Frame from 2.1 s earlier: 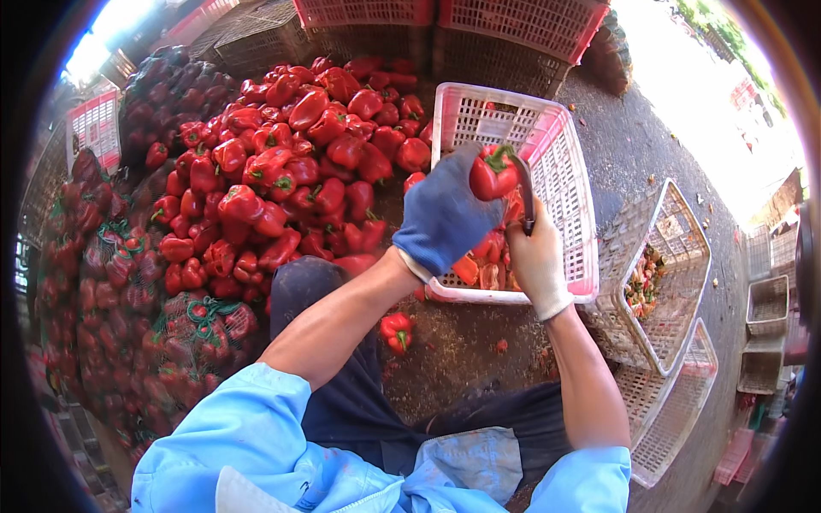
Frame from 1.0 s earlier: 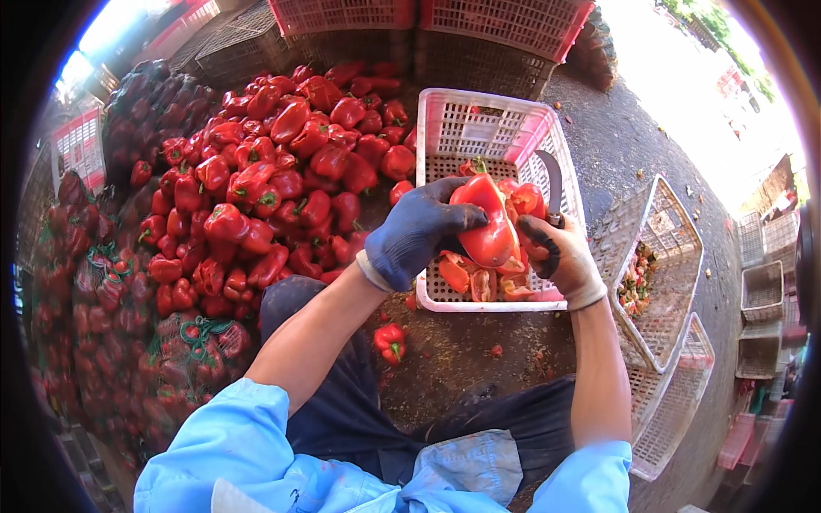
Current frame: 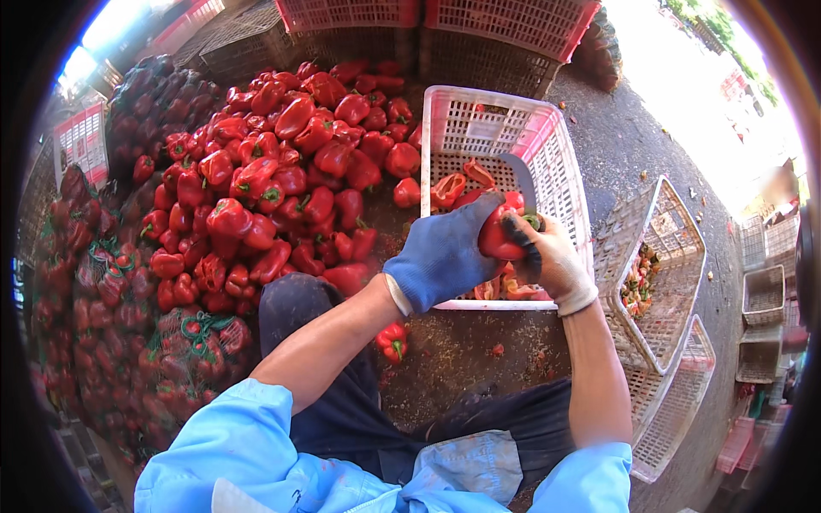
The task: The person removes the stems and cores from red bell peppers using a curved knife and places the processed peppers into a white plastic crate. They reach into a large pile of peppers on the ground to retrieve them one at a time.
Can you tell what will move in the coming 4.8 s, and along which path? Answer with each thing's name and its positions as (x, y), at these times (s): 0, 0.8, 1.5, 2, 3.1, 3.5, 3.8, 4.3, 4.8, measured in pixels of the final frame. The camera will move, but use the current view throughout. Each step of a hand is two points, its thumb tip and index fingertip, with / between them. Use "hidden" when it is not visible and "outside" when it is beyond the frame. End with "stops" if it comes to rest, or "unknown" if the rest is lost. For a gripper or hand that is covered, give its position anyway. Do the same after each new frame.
curved knife: (527, 192) (552, 182) (636, 187) (573, 204) (690, 211) (554, 215) (580, 192) (601, 209) (586, 193)
red bell pepper: (502, 228) (506, 220) (488, 219) (493, 237) (489, 256) (487, 238) (459, 275) (468, 233) (468, 233)
left hand: (501, 258)/(499, 199) (506, 249)/(498, 189) (484, 230)/(481, 187) (496, 221)/(511, 203) (494, 223)/(494, 208) (487, 209)/(496, 187) (476, 256)/(484, 236) (445, 292)/(444, 280) (394, 342)/(404, 338)
right hand: (507, 208)/(505, 224) (526, 213)/(524, 211) (603, 213)/(597, 206) (544, 238)/(538, 232) (666, 208)/(674, 212) (542, 223)/(537, 236) (567, 222)/(568, 214) (584, 218)/(580, 213) (567, 212)/(562, 206)

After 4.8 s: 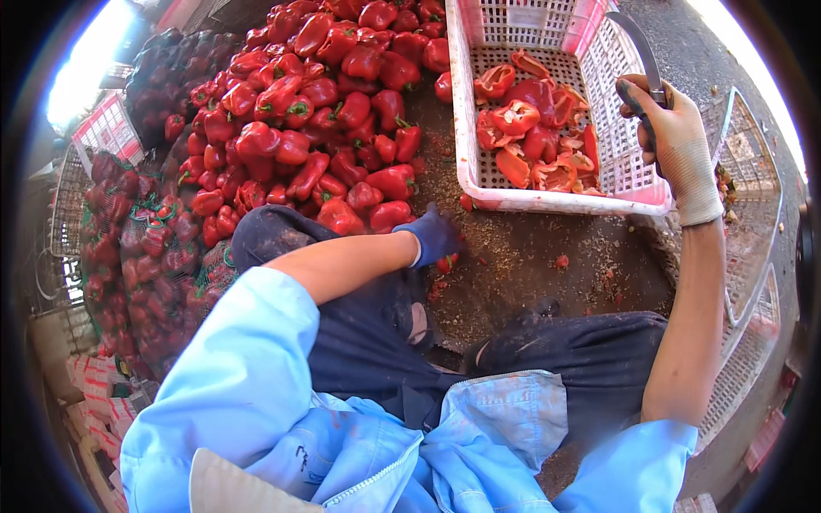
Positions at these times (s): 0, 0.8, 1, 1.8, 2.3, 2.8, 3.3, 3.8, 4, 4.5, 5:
curved knife: (649, 64) (540, 91) (589, 58) (558, 62) (552, 73) (596, 62) (604, 39) (615, 61) (623, 64) (643, 73) (594, 48)
red bell pepper: (445, 258) (489, 129) (519, 99) (505, 31) (515, 33) (476, 23) (538, 68) (549, 89) (544, 84) (501, 48) (551, 87)
left hand: (446, 248)/(458, 243) (480, 153)/(473, 108) (508, 113)/(494, 70) (514, 53)/(477, 9) (518, 44)/(478, 11) (462, 10)/(442, 6) (516, 55)/(515, 38) (489, 45)/(528, 36) (479, 33)/(522, 23) (486, 30)/(505, 10) (547, 128)/(548, 56)
right hand: (629, 83)/(623, 81) (512, 126)/(508, 111) (562, 78)/(569, 98) (540, 96)/(550, 58) (530, 109)/(533, 97) (565, 77)/(563, 83) (575, 61)/(570, 72) (599, 97)/(579, 107) (585, 116)/(564, 122) (604, 79)/(593, 92) (576, 72)/(574, 92)

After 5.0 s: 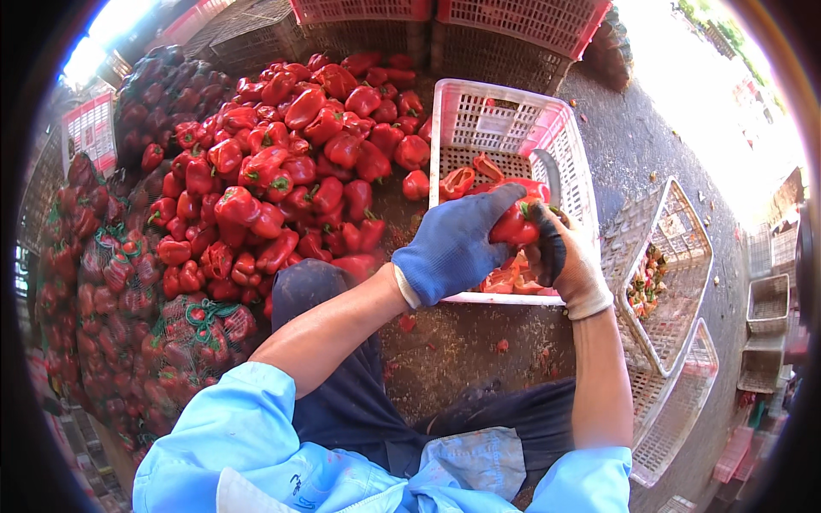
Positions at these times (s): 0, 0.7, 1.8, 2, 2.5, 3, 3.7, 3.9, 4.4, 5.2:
curved knife: (553, 183) (580, 189) (553, 193) (568, 185) (686, 250) (557, 196) (559, 193) (538, 197) (569, 206) (555, 205)
red bell pepper: (516, 221) (507, 228) (495, 252) (496, 250) (492, 236) (489, 235) (483, 232) (494, 218) (481, 217) (475, 227)
left hand: (506, 250)/(517, 194) (512, 235)/(502, 182) (511, 229)/(507, 219) (516, 231)/(511, 219) (495, 198)/(497, 192) (499, 220)/(506, 208) (496, 213)/(499, 198) (510, 210)/(511, 190) (451, 188)/(454, 168) (359, 275)/(375, 265)
right hand: (535, 205)/(530, 218) (571, 215)/(559, 216) (526, 228)/(526, 215) (541, 218)/(538, 208) (665, 228)/(665, 238) (538, 224)/(537, 220) (542, 207)/(536, 192) (527, 213)/(519, 203) (553, 220)/(544, 218) (541, 221)/(535, 223)

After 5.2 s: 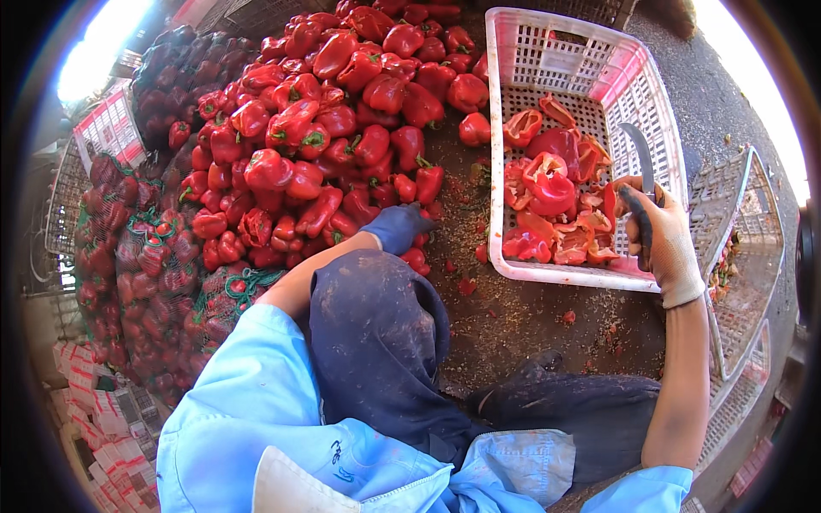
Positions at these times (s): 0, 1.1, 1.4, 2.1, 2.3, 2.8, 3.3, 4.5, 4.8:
curved knife: (645, 164) (625, 148) (633, 159) (591, 160) (559, 207) (636, 139) (657, 140) (638, 136) (630, 139)
long red bell pepper: (422, 223) (590, 188) (590, 185) (576, 142) (541, 79) (578, 182) (586, 201) (609, 194) (600, 188)
left hand: (414, 232)/(432, 220) (581, 155)/(563, 98) (567, 150)/(539, 98) (563, 130)/(529, 74) (525, 65)/(497, 45) (572, 165)/(550, 129) (569, 176)/(581, 136) (587, 212)/(606, 137) (582, 216)/(592, 151)
right hand: (629, 183)/(621, 184) (591, 170)/(584, 160) (591, 172)/(592, 157) (584, 208)/(595, 151) (573, 233)/(574, 206) (590, 170)/(594, 140) (635, 182)/(610, 172) (612, 173)/(606, 165) (607, 178)/(603, 171)

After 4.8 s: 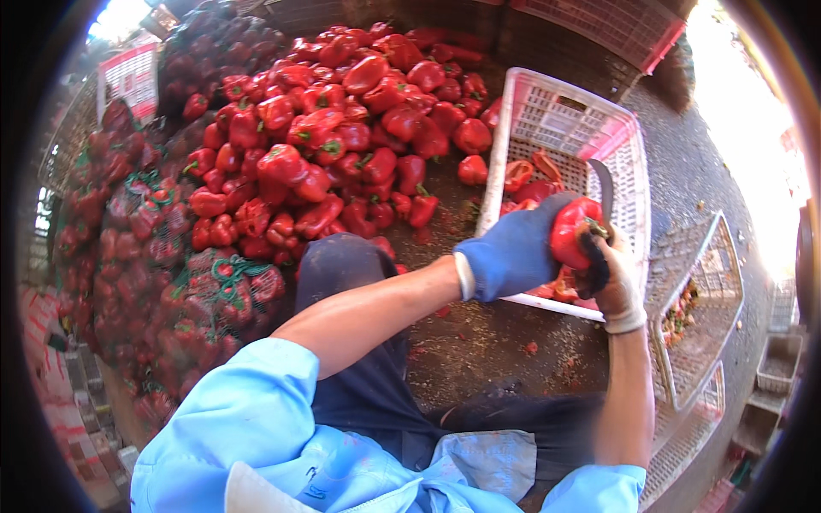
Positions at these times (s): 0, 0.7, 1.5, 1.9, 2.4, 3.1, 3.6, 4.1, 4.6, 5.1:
curved knife: (605, 196) (619, 203) (653, 206) (654, 218) (639, 220) (738, 271) (724, 299) (713, 296) (659, 234) (571, 193)
long red bell pepper: (576, 232) (575, 231) (556, 220) (535, 255) (536, 269) stops
broken red-orange pepper piece: hidden hidden hidden hidden hidden hidden hidden (404, 213) (449, 181) (524, 178)
left hand: (558, 253)/(574, 202) (553, 247)/(572, 204) (547, 226)/(560, 200) (567, 238)/(568, 207) (593, 240)/(591, 248) (540, 205)/(557, 187) (395, 209)/(403, 197) (407, 203)/(407, 197) (436, 165)/(437, 174) (532, 193)/(512, 190)
right hand: (583, 223)/(580, 219) (610, 208)/(591, 229) (633, 230)/(623, 220) (625, 243)/(627, 227) (610, 250)/(608, 238) (715, 276)/(719, 261) (702, 302)/(706, 297) (700, 299)/(701, 296) (659, 224)/(652, 227) (530, 222)/(534, 213)

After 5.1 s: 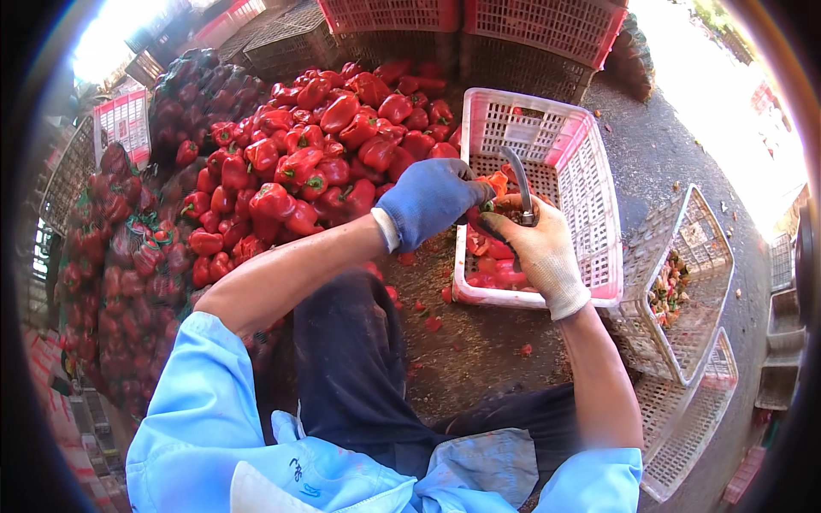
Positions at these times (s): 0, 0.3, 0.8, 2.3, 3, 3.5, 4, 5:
curved knife: (522, 186) (542, 183) (560, 185) (711, 246) (685, 231) (682, 217) (546, 196) (573, 182)
broken red-orange pepper piece: (493, 189) (518, 190) (523, 214) (527, 181) (547, 171) (547, 171) (547, 171) hidden
large red bell pepper: (271, 204) (271, 204) (271, 204) (271, 204) (281, 202) (285, 189) (516, 216) (518, 187)
left hand: (489, 194)/(474, 196) (511, 198)/(498, 193) (526, 197)/(524, 211) (517, 192)/(510, 164) (291, 196)/(270, 175) (277, 173)/(270, 165) (518, 251)/(535, 169) (515, 192)/(512, 168)
right hand: (489, 218)/(493, 210) (508, 210)/(505, 214) (528, 205)/(523, 208) (691, 249)/(691, 252) (675, 219)/(667, 222) (682, 221)/(669, 213) (539, 207)/(525, 208) (549, 198)/(549, 187)

